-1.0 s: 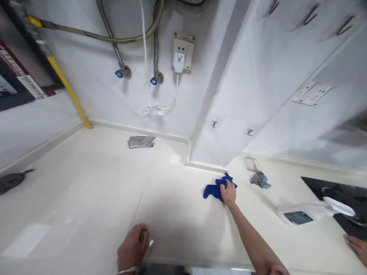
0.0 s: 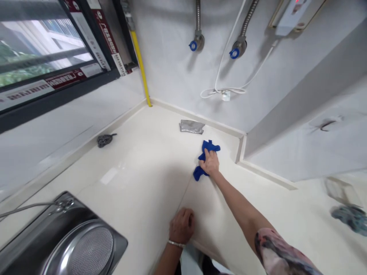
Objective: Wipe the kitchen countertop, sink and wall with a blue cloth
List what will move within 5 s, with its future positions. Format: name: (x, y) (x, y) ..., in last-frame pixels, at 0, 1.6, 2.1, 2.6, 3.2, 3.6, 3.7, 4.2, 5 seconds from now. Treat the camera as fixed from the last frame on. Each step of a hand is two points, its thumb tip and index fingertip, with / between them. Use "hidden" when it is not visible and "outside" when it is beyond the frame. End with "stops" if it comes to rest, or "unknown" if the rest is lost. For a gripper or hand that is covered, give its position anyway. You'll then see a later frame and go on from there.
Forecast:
blue cloth: (205, 158) (200, 204) (205, 203) (220, 205) (263, 196) (241, 223) (241, 222) (232, 218) (335, 243)
right hand: (202, 160)/(205, 150) (205, 216)/(205, 201) (206, 215)/(208, 207) (271, 212)/(259, 212) (347, 221)/(328, 221) (285, 249)/(279, 244) (261, 247)/(258, 245) (241, 235)/(242, 232) outside

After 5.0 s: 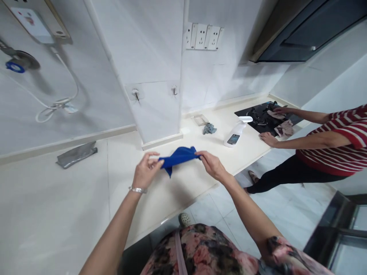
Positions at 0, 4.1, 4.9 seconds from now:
blue cloth: (179, 157) (172, 153) (169, 200)
left hand: (164, 162)/(159, 157) (114, 250)/(110, 257) (112, 248)/(109, 254)
right hand: (201, 159)/(195, 156) (161, 155)/(170, 145) (169, 211)/(162, 195)

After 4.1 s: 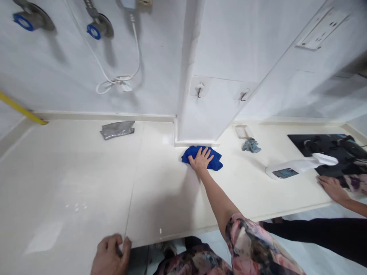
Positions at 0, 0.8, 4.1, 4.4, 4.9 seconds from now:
blue cloth: (202, 158) (189, 212) (144, 236) (218, 220) (250, 195)
right hand: (190, 156)/(202, 148) (187, 225)/(183, 203) (142, 248)/(144, 223) (219, 226)/(220, 209) (246, 190)/(252, 186)

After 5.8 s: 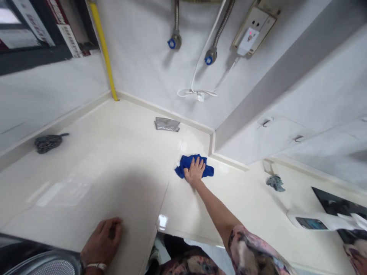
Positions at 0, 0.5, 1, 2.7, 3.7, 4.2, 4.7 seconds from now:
blue cloth: (193, 166) (171, 152) (135, 142) (106, 227) (194, 206) (193, 199) (191, 176)
left hand: (118, 224)/(120, 221) (116, 227)/(120, 225) (113, 231)/(119, 230) outside unknown
right hand: (187, 169)/(195, 158) (163, 157)/(169, 145) (126, 151)/(127, 137) (100, 251)/(93, 225) (190, 214)/(195, 193) (184, 197)/(197, 183) (182, 173)/(194, 165)

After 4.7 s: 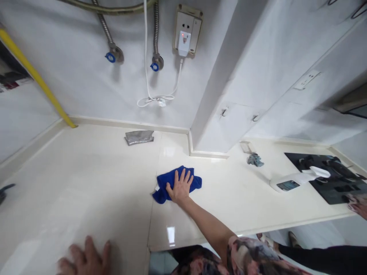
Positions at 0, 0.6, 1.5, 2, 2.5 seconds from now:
blue cloth: (177, 183) (169, 170) (209, 209) (169, 227) (129, 252)
right hand: (167, 184)/(177, 171) (164, 175)/(167, 161) (202, 212)/(209, 196) (157, 233)/(168, 209) (119, 272)/(121, 242)

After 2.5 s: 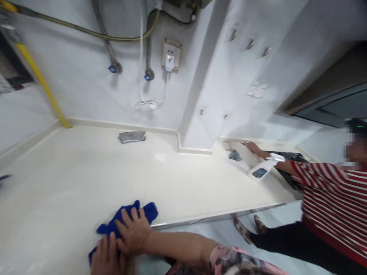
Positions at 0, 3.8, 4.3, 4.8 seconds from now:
blue cloth: (123, 228) (25, 183) outside (3, 246)
left hand: (123, 250)/(116, 236) (47, 171)/(34, 168) (25, 193)/(3, 192) (43, 223)/(15, 225)

